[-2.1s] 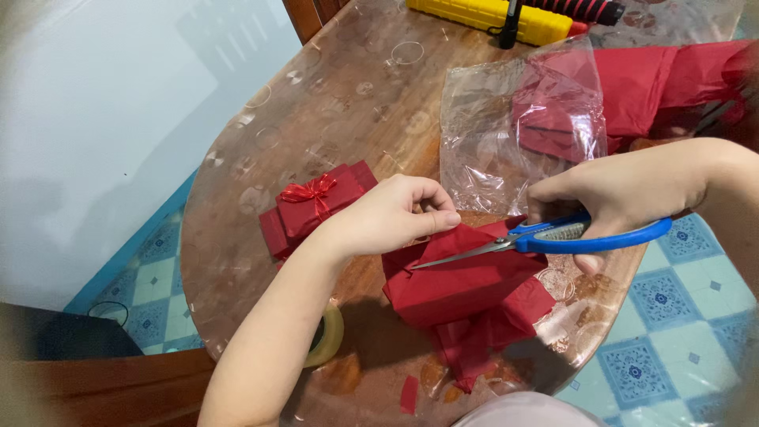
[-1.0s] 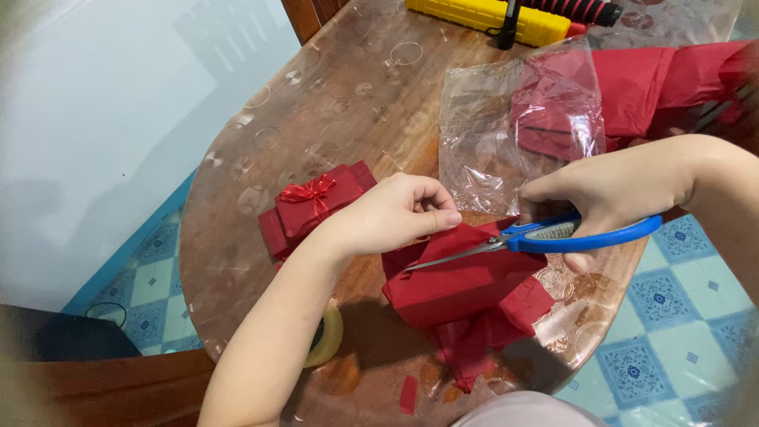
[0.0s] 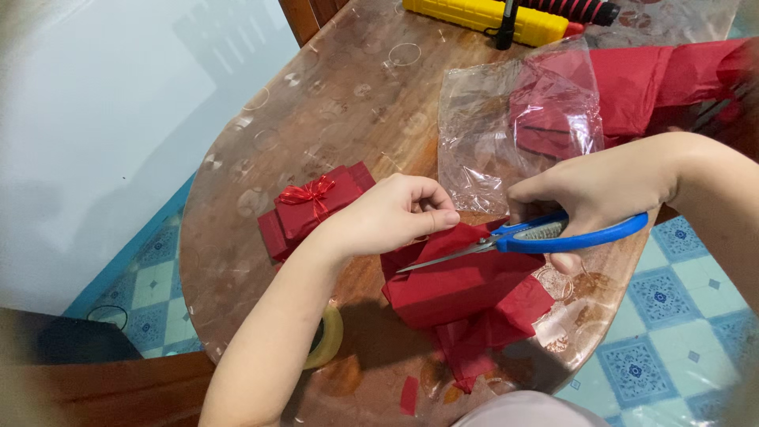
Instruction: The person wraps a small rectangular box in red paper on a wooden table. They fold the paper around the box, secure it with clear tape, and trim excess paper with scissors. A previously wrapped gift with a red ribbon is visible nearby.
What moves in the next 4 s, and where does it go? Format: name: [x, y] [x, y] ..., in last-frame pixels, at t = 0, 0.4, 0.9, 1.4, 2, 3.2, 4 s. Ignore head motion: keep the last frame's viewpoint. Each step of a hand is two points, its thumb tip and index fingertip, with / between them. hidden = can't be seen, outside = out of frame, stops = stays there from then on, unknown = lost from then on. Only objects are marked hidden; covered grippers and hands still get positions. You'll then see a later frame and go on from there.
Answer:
blue-handled scissors: [517, 240] [517, 238] [628, 187] [539, 250] [549, 267] stops
box wrapped in plain red paper: [460, 281] [460, 281] [460, 281] [460, 281] [460, 281] [459, 279] [441, 288]
triangular red paper scrap: [451, 240] [450, 235] [329, 228] [364, 291] stops
left hand: [456, 218]/[450, 223] [455, 217]/[450, 217] [319, 219]/[314, 219] [365, 279]/[355, 272] [357, 253]/[350, 244] [418, 278]/[394, 266] [409, 286]/[382, 270]
right hand: [566, 284]/[537, 245] [564, 286]/[533, 247] [631, 211]/[630, 188] [541, 269]/[558, 253] [550, 253]/[564, 227] [493, 251]/[501, 218] [471, 264]/[468, 212]

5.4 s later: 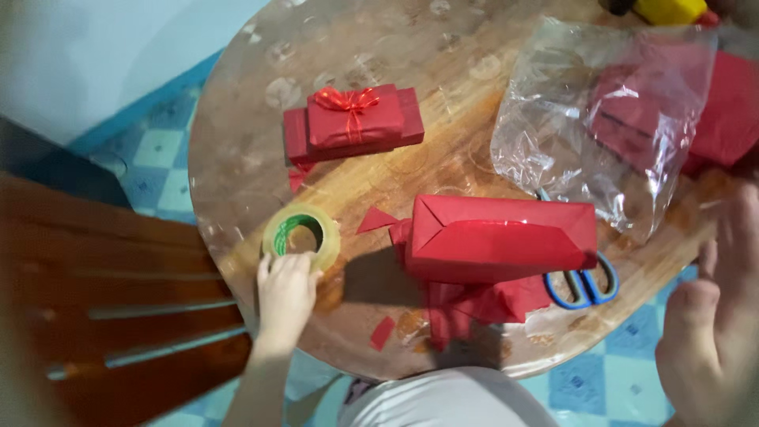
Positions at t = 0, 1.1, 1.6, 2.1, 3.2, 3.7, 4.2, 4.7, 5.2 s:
blue-handled scissors: [574, 270] [574, 270] [574, 270] [574, 270] [574, 270] [559, 277] [634, 276] [577, 290] [577, 300]
roll of clear tape: [300, 238] [378, 266] [413, 263] [457, 343] [318, 276] [393, 281] [399, 265] [417, 292] [429, 300]
left hand: [324, 276]/[310, 252] [381, 349]/[369, 271] [423, 333]/[400, 256] [486, 416]/[427, 304] [345, 289]/[359, 127] [402, 252]/[492, 138] [426, 239]/[516, 147] [441, 269]/[551, 173] [443, 275]/[569, 184]
right hand: [698, 294]/[739, 198] [513, 161]/[509, 137] [589, 184]/[581, 196] [567, 207]/[559, 207] [665, 185]/[703, 147] [555, 293]/[581, 261] [609, 315]/[639, 261] [572, 336]/[582, 279] [580, 347]/[573, 290]

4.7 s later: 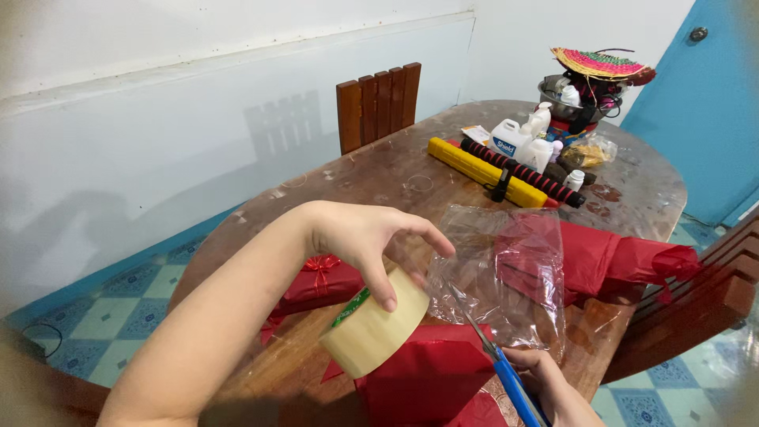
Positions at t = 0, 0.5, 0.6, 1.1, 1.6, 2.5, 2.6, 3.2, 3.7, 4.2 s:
blue-handled scissors: [500, 362] [501, 368] [499, 365] [497, 354] [502, 357] [503, 358] [504, 358] [500, 356] [494, 354] [520, 353]
roll of clear tape: [375, 323] [382, 329] [382, 330] [385, 331] [386, 328] [387, 327] [387, 328] [388, 330] [387, 329] [343, 290]
cut strip of clear tape: hidden hidden hidden hidden hidden hidden hidden [442, 264] [441, 264] [404, 234]
left hand: [389, 308]/[448, 257] [390, 314]/[458, 263] [393, 316]/[461, 266] [396, 320]/[469, 269] [397, 318]/[472, 267] [397, 318]/[471, 268] [397, 321]/[474, 270] [397, 322]/[473, 272] [396, 325]/[474, 275] [354, 286]/[429, 220]
right hand: [505, 405]/[506, 357] [509, 409]/[502, 366] [505, 409]/[500, 360] [517, 421]/[502, 348] [520, 422]/[504, 352] [516, 415]/[507, 353] [514, 413]/[507, 353] [518, 417]/[502, 351] [503, 413]/[498, 348] [521, 417]/[520, 337]

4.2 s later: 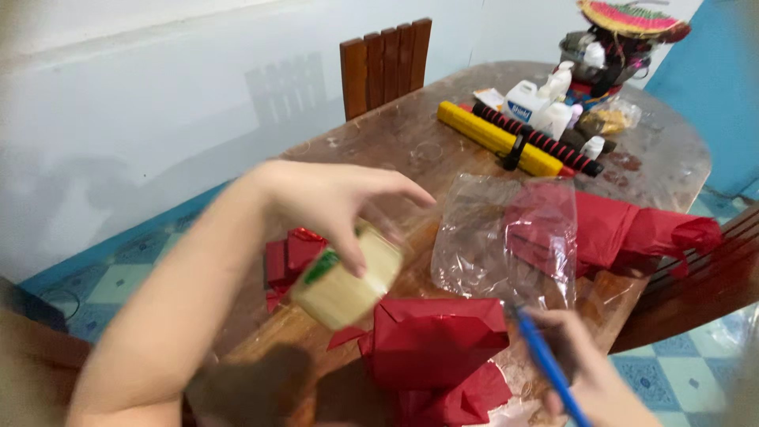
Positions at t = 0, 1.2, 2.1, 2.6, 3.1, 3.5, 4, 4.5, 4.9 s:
blue-handled scissors: [531, 334] [510, 349] [486, 283] stops
box wrapped in plain red paper: [438, 342] [438, 342] [438, 342] [438, 342] [422, 270] [407, 255] [407, 263] stops
roll of clear tape: [346, 278] [282, 347] [292, 343] stops
cut strip of clear tape: [409, 216] hidden [452, 312] [461, 299] [469, 288] [474, 280] [454, 317] [448, 323] [447, 325]
left hand: [357, 273]/[436, 200] [326, 328]/[338, 286] [407, 332]/[415, 268] [470, 382]/[465, 342] [449, 351]/[433, 304] [425, 344]/[416, 299] [424, 342]/[417, 305] [419, 344]/[412, 318] [427, 343]/[414, 316]
right hand: [532, 398]/[531, 318] [504, 348]/[526, 327] [476, 312]/[475, 308] [494, 308]/[520, 236] [471, 298]/[504, 231] [489, 285]/[491, 264] [476, 316]/[474, 315] [476, 318]/[474, 321] [472, 320]/[474, 324]

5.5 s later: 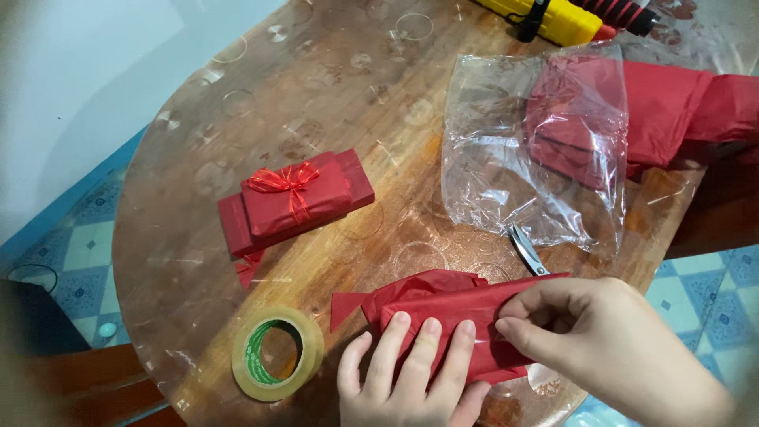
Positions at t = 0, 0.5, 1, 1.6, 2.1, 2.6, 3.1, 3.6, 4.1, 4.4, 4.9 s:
box wrapped in plain red paper: [472, 329] [471, 330] [465, 317] [470, 321] [490, 325] [500, 325] [511, 337] [521, 348] [497, 343] [519, 366] [507, 425]
cut strip of clear tape: [480, 331] [476, 332] [473, 317] [478, 321] [497, 320] [517, 325] [516, 331] [528, 343] [498, 329] [516, 344] [494, 377]
left hand: [483, 376]/[464, 328] [466, 373]/[461, 328] [469, 367]/[456, 318] [465, 360]/[447, 308] [484, 400]/[380, 305] [477, 390]/[413, 306] [432, 413]/[402, 319] [406, 355]/[397, 303] [384, 301]/[392, 276] [350, 323]/[370, 267] [314, 364]/[257, 339]
right hand: [503, 326]/[508, 324] [483, 329]/[519, 322] [498, 314]/[554, 282] [471, 299]/[520, 251] [559, 275]/[575, 242] [521, 301]/[551, 246] [533, 309]/[567, 244] [568, 283]/[562, 243] [548, 264]/[548, 230] [604, 262]/[561, 232] [554, 297]/[578, 267]

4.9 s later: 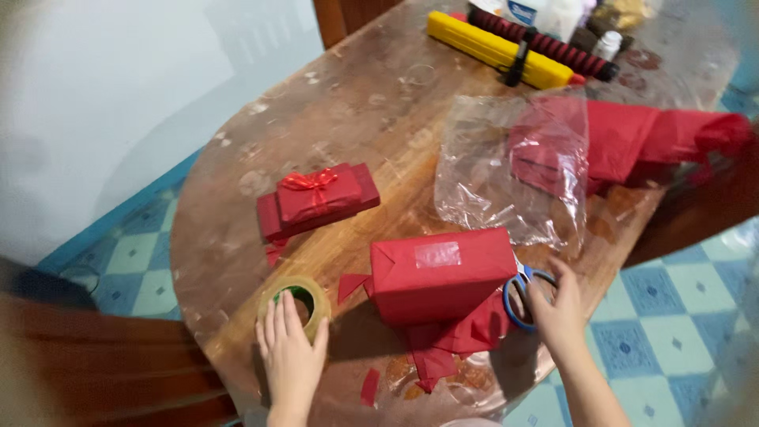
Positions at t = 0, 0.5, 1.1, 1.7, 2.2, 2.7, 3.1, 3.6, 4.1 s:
box wrapped in plain red paper: [442, 276] [442, 276] [423, 293] [447, 296] [445, 292] [433, 285] stops
roll of clear tape: [294, 308] [284, 302] [288, 285] [317, 324] [318, 300] [303, 307] [335, 375] [378, 386] [365, 376]
cut strip of clear tape: [436, 254] [436, 254] [421, 256] [445, 256] [445, 259] [428, 260] stops
left hand: [324, 321]/[282, 294] [315, 327]/[290, 300] [308, 317]/[296, 283] [354, 352]/[322, 317] [333, 328]/[327, 321] [316, 340]/[295, 321] [337, 426]/[323, 386] outside/[361, 393] [380, 409]/[350, 379]
right hand: [530, 281]/[552, 257] [485, 313]/[505, 266] [450, 289]/[473, 214] [492, 290]/[523, 209] [489, 298]/[523, 229] [485, 284]/[534, 215] [358, 336]/[355, 291] [399, 341]/[403, 333] [394, 344]/[389, 339]

